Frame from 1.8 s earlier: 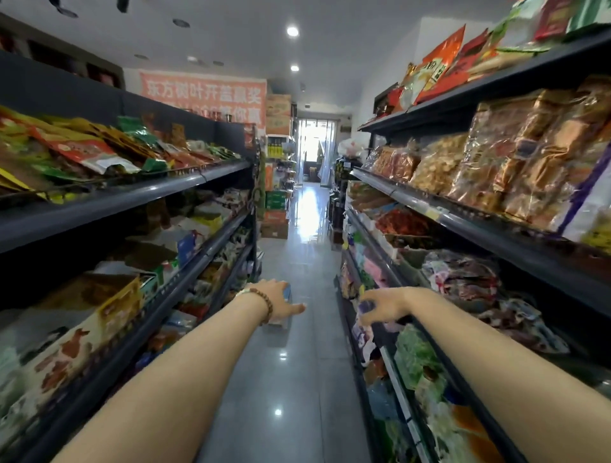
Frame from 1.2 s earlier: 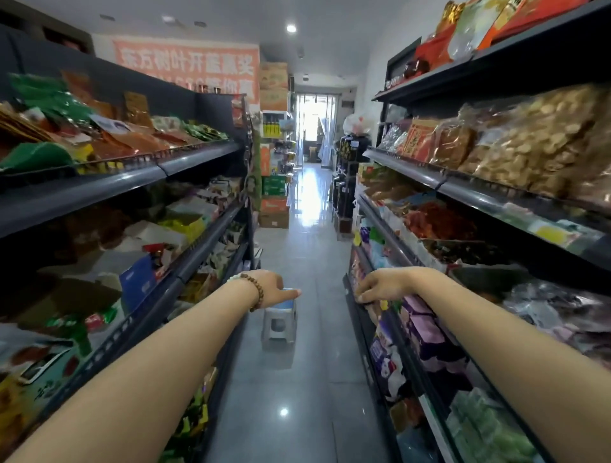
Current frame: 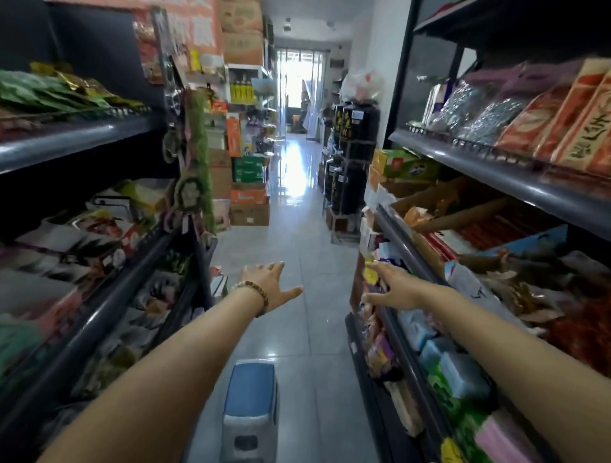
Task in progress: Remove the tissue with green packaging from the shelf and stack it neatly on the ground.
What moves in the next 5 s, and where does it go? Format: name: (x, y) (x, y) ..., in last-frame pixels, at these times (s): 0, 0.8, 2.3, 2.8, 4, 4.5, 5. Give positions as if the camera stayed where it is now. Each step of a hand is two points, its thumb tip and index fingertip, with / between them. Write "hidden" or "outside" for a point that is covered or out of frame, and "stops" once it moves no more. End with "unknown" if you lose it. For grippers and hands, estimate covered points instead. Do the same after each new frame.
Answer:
green tissue pack: hidden (416, 292) (416, 292) (416, 292) (410, 280) (376, 301) (366, 338)
left hand: (303, 285)/(282, 259) (302, 209)/(289, 203) (368, 215)/(386, 215) (371, 242)/(387, 241) (392, 280)/(410, 274) (381, 281)/(379, 291) (363, 328)/(372, 330)
right hand: (361, 295)/(366, 260) (334, 211)/(338, 198) (378, 221)/(403, 223) (376, 252)/(395, 257) (402, 280)/(428, 284) (366, 302)/(388, 302) (374, 339)/(376, 341)

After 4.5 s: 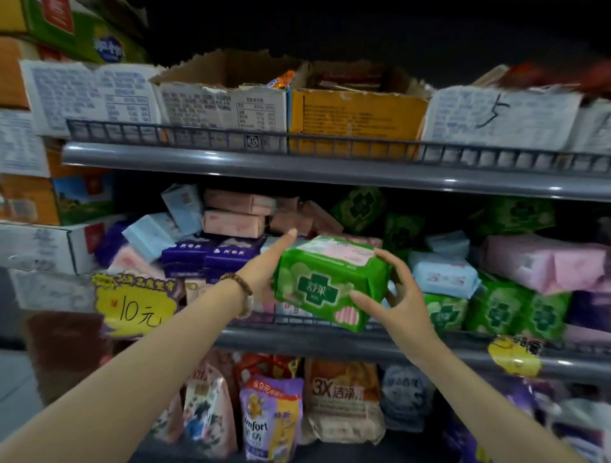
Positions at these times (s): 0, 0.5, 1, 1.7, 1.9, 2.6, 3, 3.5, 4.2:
green tissue pack: (331, 282) (382, 371) outside outside outside stops
light blue tissue pack: (444, 275) (444, 275) (444, 275) (444, 275) (444, 275) (444, 275) (444, 275) (444, 275) (420, 266)
left hand: (304, 237)/(311, 263) (373, 361)/(365, 347) (383, 462)/outside outside outside outside (380, 412)/(372, 393) (420, 299)/(401, 270) (428, 272)/(407, 237)
right hand: (350, 293)/(369, 251) (433, 336)/(394, 352) outside outside outside outside (426, 418)/(426, 394) (442, 305)/(472, 280) (437, 282)/(442, 270)

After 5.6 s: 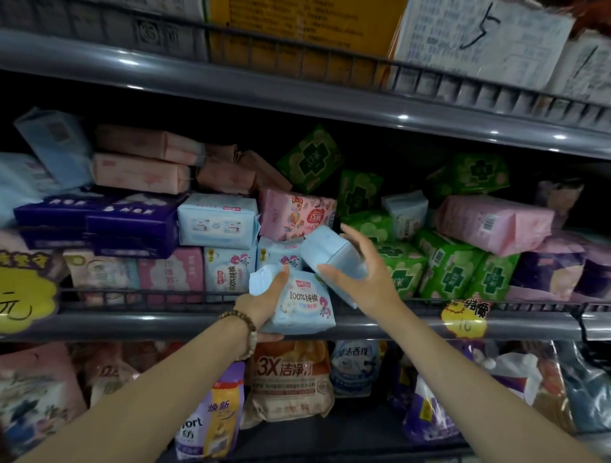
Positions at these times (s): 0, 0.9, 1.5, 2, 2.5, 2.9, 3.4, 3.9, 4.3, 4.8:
light blue tissue pack: (296, 302) (296, 309) (293, 437) outside outside outside outside outside stops
light blue tissue pack: (332, 259) (336, 271) (326, 379) outside outside outside outside stops
left hand: (295, 260)/(283, 297) (298, 259)/(288, 281) (297, 358)/(302, 386) (250, 453)/outside outside outside outside (311, 444)/(286, 445) (350, 332)/(329, 310) (380, 266)/(343, 245)
right hand: (320, 260)/(339, 224) (351, 276)/(350, 263) (349, 376)/(318, 366) outside outside outside outside (356, 433)/(360, 420) (398, 342)/(399, 314) (403, 275)/(421, 262)

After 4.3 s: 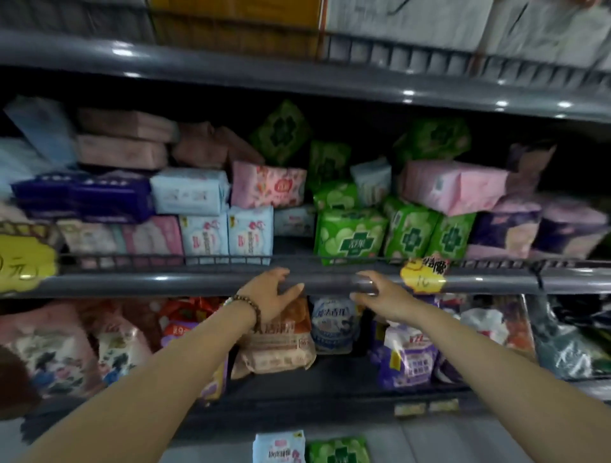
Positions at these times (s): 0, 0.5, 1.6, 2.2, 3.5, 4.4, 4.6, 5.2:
green tissue pack: (350, 235) (351, 235) (371, 354) (347, 441) hidden hidden hidden hidden
pink patterned tissue pack: (453, 186) (453, 186) (453, 186) (453, 186) (453, 186) (487, 198) (501, 202) (515, 215)
left hand: (304, 283)/(291, 268) (339, 228)/(310, 213) (363, 339)/(347, 341) (330, 421)/(323, 439) (441, 208)/(409, 188) (460, 170)/(424, 181) (468, 174)/(438, 189) (472, 194)/(467, 212)
right hand: (349, 292)/(356, 270) (363, 237)/(384, 226) (387, 350)/(390, 334) (360, 437)/(361, 444) (482, 202)/(498, 196) (509, 189)/(526, 197) (522, 195)/(540, 199) (537, 213)/(543, 214)

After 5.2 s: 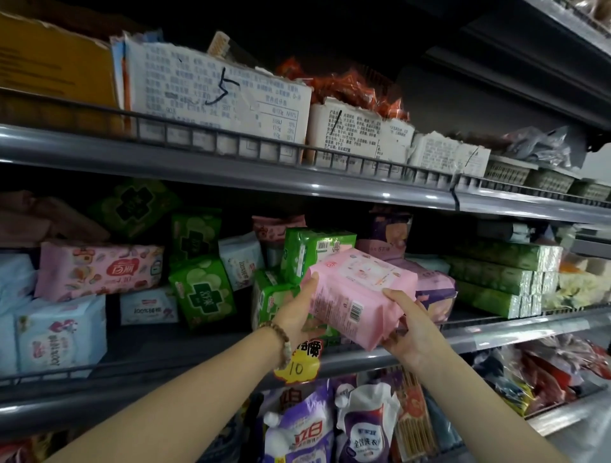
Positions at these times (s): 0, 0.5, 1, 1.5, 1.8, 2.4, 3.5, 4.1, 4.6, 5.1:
pink patterned tissue pack: (361, 295) (318, 344) (242, 332) (247, 385) outside outside outside stops
green tissue pack: (317, 251) (317, 251) (317, 251) (317, 251) (317, 251) (317, 251) (317, 251) (317, 251) (323, 254) (276, 371)
left hand: (319, 275)/(323, 291) (300, 315)/(297, 323) (178, 289)/(215, 297) (219, 369)/(243, 379) (285, 455)/outside outside outside/(262, 454) (297, 281)/(280, 258) (303, 236)/(290, 238) (239, 340)/(221, 302)
right hand: (377, 293)/(390, 289) (310, 395)/(328, 323) (228, 376)/(271, 308) (292, 400)/(285, 391) outside outside (355, 462)/(349, 428) (331, 267)/(354, 254) (357, 225)/(339, 238) (309, 328)/(281, 339)

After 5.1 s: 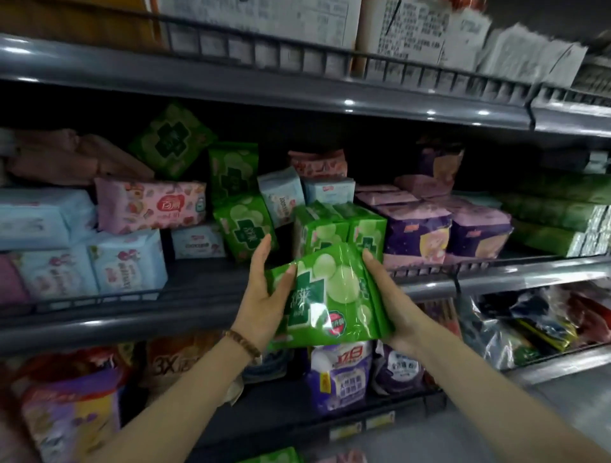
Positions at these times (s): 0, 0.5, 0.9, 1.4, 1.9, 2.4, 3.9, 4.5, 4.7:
green tissue pack: (327, 297) (275, 397) (268, 445) outside (254, 460) stops
pair of green tissue packs: (339, 229) (339, 229) (339, 229) (339, 229) (339, 229) (339, 239) (285, 376) outside outside
left hand: (291, 267)/(270, 233) (252, 386)/(247, 369) (254, 433)/(232, 417) (253, 455)/(225, 445) (252, 351)/(246, 334) (318, 246)/(295, 225) (281, 346)/(270, 319) (276, 462)/outside outside
right hand: (363, 255)/(331, 268) (304, 352)/(286, 369) (277, 427)/(287, 428) (272, 455)/(285, 444) (336, 338)/(348, 316) (352, 231)/(376, 229) (315, 370)/(292, 371) outside outside

